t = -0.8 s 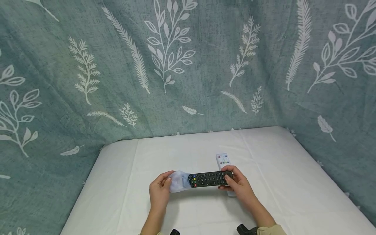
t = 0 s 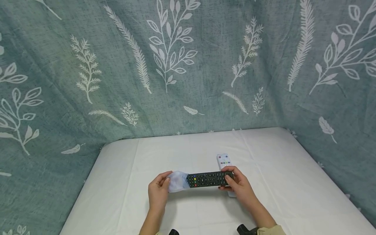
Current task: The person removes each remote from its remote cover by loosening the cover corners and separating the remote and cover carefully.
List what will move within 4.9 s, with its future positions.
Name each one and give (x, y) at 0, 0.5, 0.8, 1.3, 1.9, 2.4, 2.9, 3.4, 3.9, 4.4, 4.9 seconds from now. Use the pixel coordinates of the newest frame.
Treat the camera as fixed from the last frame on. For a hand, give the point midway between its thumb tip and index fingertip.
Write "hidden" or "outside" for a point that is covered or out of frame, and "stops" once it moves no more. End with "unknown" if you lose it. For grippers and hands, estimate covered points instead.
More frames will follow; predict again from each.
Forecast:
black remote control: (208, 179) (208, 180) (211, 179) (222, 174) (222, 175) (214, 175) (208, 174) (197, 174) (193, 177) (190, 181) (189, 183)
crumpled translucent remote cover: (179, 181) (178, 181) (178, 181) (169, 179) (168, 179) (167, 180) (167, 177) (168, 179) (169, 183) stops
left hand: (176, 174) (175, 174) (174, 175) (165, 173) (164, 173) (164, 174) (166, 174) (170, 177) (168, 184) (168, 183) (172, 181)
right hand: (226, 171) (227, 171) (228, 170) (241, 168) (240, 168) (232, 170) (224, 170) (210, 176) (206, 184) (202, 191) (200, 186)

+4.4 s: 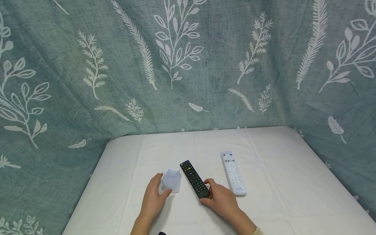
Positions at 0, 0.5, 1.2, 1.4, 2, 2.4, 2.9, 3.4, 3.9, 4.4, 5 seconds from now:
black remote control: (194, 178) (192, 180) (191, 178) (189, 177) stops
crumpled translucent remote cover: (171, 181) (172, 181) (173, 179) (172, 178) (170, 170) stops
left hand: (172, 179) (177, 178) (177, 177) (177, 175) (174, 168) (174, 169) (173, 170) (173, 172) (172, 172) (173, 169) (196, 159)
right hand: (206, 189) (204, 184) (195, 181) (193, 180) (190, 176) (190, 176) (193, 176) (194, 178) (197, 179) (205, 175) (224, 168)

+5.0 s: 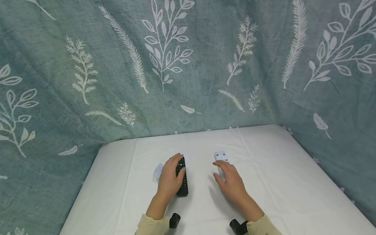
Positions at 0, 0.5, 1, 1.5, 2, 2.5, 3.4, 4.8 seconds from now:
white remote in translucent cover: (222, 160) (222, 160) (222, 171) (224, 170) (223, 172) (212, 171) (205, 171) (204, 175)
left hand: (189, 160) (208, 162) (218, 166) (225, 172) (223, 174) (213, 169) (205, 169) (200, 171)
right hand: (217, 167) (229, 165) (232, 168) (232, 169) (231, 170) (220, 168) (213, 164) (208, 169)

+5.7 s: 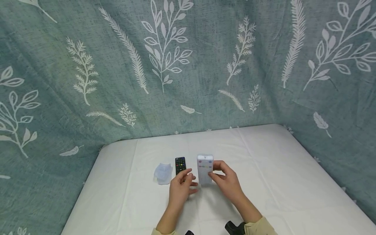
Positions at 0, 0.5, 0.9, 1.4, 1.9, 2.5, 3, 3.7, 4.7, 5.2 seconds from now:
white remote in translucent cover: (205, 170) (200, 175) (202, 179) (204, 180) (205, 180) (205, 180) (204, 179) (203, 180) stops
left hand: (196, 169) (199, 166) (201, 167) (201, 168) (201, 170) (202, 172) (202, 172) (202, 163) (205, 166) (204, 167)
right hand: (212, 167) (210, 172) (211, 173) (215, 168) (214, 160) (210, 157) (208, 160) (208, 163) (209, 166) (210, 167)

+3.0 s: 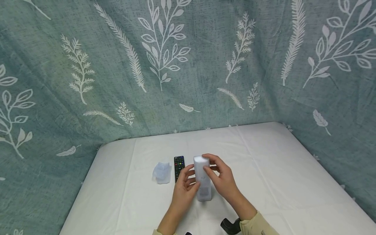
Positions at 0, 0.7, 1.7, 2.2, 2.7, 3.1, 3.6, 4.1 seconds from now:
left hand: (201, 171) (201, 163) (204, 165) (203, 166) (202, 165) (202, 163) stops
right hand: (207, 160) (207, 162) (208, 165) stops

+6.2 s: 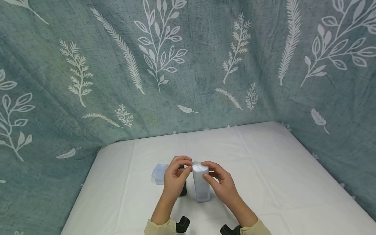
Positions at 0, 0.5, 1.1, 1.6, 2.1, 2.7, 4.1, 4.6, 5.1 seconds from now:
left hand: (196, 164) (201, 165) (202, 165) (202, 165) (202, 166) (202, 167) (204, 176) (202, 170) (200, 169)

